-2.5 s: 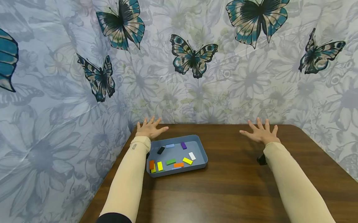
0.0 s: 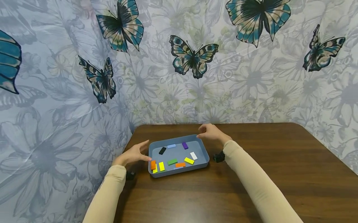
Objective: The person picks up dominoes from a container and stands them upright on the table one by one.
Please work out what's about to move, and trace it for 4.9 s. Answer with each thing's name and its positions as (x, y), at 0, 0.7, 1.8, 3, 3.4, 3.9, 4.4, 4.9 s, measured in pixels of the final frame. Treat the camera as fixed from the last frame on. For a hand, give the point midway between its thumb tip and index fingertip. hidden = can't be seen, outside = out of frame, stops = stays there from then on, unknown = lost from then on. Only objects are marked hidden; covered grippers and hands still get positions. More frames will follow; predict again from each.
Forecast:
purple domino: (185, 146) (185, 146) (185, 146) (184, 146) (184, 145) (183, 145) (182, 146) (182, 138)
left hand: (149, 150) (148, 157) (148, 159) stops
right hand: (198, 133) (189, 140) (185, 142) (185, 150) (184, 149) (185, 149) (186, 149) (184, 142)

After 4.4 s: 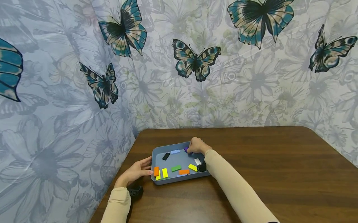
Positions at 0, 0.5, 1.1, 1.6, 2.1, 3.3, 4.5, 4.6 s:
purple domino: (186, 150) (186, 143) (198, 138) (208, 142) (214, 139) (225, 144) (228, 152) (228, 152)
right hand: (190, 153) (188, 146) (201, 142) (211, 141) (220, 139) (227, 139) (227, 147) (228, 147)

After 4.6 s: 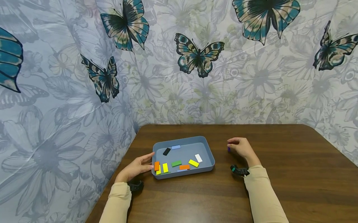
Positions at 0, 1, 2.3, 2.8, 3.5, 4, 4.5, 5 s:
right hand: (228, 144) (229, 142) (198, 146) (194, 157) (195, 161) stops

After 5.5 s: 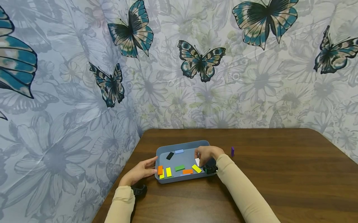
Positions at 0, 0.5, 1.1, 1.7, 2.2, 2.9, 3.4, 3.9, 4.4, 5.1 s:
white domino: (198, 162) (198, 161) (197, 161) (196, 160) (199, 157) (206, 149) (215, 146) (223, 143) (231, 142) (239, 144)
right hand: (198, 165) (197, 163) (197, 161) (197, 160) (199, 157) (205, 148) (211, 144) (220, 141) (229, 140) (237, 142)

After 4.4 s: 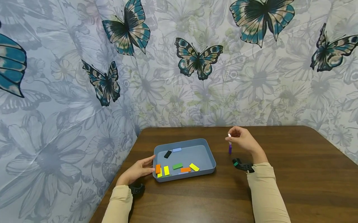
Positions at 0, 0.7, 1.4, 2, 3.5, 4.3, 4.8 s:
white domino: (230, 139) (238, 140) (239, 144) stops
right hand: (228, 138) (236, 139) (236, 143) (236, 144) (236, 144) (238, 140) (239, 133)

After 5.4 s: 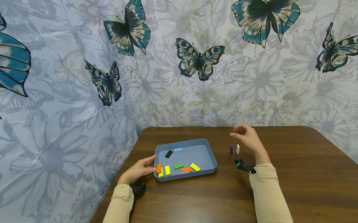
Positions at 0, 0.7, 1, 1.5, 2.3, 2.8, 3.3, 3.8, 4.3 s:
right hand: (233, 132) (218, 134) (213, 137) (203, 143) (193, 153) (190, 159) (191, 164) (192, 166) (192, 167)

